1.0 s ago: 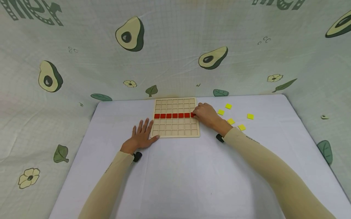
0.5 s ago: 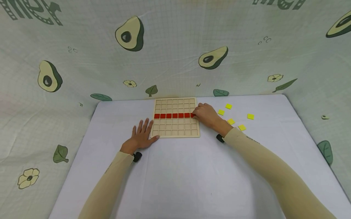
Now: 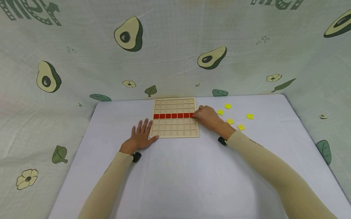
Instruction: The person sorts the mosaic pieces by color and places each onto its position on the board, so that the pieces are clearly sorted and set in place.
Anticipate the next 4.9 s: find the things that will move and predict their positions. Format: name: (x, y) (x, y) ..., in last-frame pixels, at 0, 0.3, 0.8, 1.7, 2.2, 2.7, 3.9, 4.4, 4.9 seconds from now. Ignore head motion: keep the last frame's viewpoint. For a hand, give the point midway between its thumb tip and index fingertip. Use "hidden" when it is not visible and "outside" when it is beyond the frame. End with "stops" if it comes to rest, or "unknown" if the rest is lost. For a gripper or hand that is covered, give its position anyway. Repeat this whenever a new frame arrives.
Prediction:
yellow square tile: (241, 127) (241, 127) (241, 127) (241, 127) (241, 127) (241, 128) (240, 131) (235, 128) (222, 123)
right hand: (195, 119) (196, 120) (204, 118) (239, 126) (245, 129) (245, 130) (244, 132) (240, 130) (226, 124)

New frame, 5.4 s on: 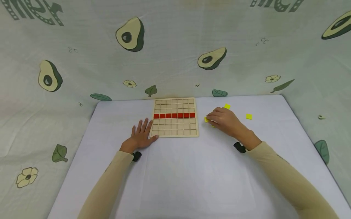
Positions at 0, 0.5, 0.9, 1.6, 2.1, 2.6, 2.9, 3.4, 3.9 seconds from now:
yellow square tile: (207, 120) (190, 119) (177, 121) (163, 121) (158, 121) (155, 122) stops
right hand: (209, 121) (193, 120) (179, 122) (163, 122) (158, 122) stops

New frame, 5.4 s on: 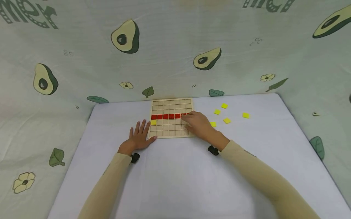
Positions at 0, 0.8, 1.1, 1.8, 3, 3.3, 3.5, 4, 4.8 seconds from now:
yellow square tile: (213, 124) (213, 124) (213, 124) (213, 124) (211, 127) (209, 124) (206, 122) (197, 119) (184, 117)
right hand: (184, 124) (217, 126) (219, 127) (219, 127) (215, 128) (213, 125) (209, 123) (200, 119) (186, 117)

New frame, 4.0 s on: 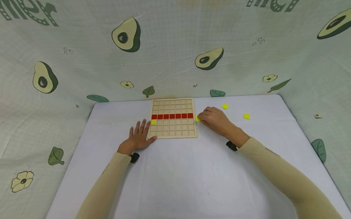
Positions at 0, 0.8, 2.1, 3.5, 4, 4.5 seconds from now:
yellow square tile: (198, 119) (184, 117) (162, 120) (158, 122) stops
right hand: (201, 119) (187, 117) (164, 121) (162, 123) (164, 126) (173, 124)

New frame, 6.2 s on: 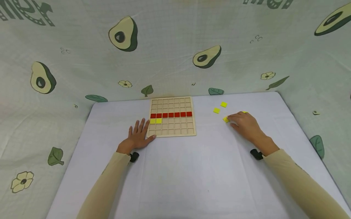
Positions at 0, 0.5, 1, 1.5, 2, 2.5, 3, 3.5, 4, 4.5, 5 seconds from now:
yellow square tile: (226, 119) (226, 120) (226, 122) (226, 122) (226, 122) (218, 120) (201, 118) (181, 118) (170, 119) (166, 120) (163, 121)
right hand: (233, 122) (231, 121) (231, 122) (230, 122) (230, 122) (222, 120) (205, 118) (184, 120) (171, 120) (169, 122) (169, 122)

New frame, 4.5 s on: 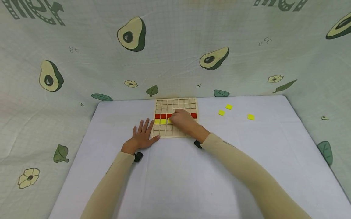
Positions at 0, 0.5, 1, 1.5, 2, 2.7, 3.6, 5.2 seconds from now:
right hand: (173, 122) (173, 123) (171, 124) (172, 124) (174, 126) (206, 119) (228, 115) (222, 116)

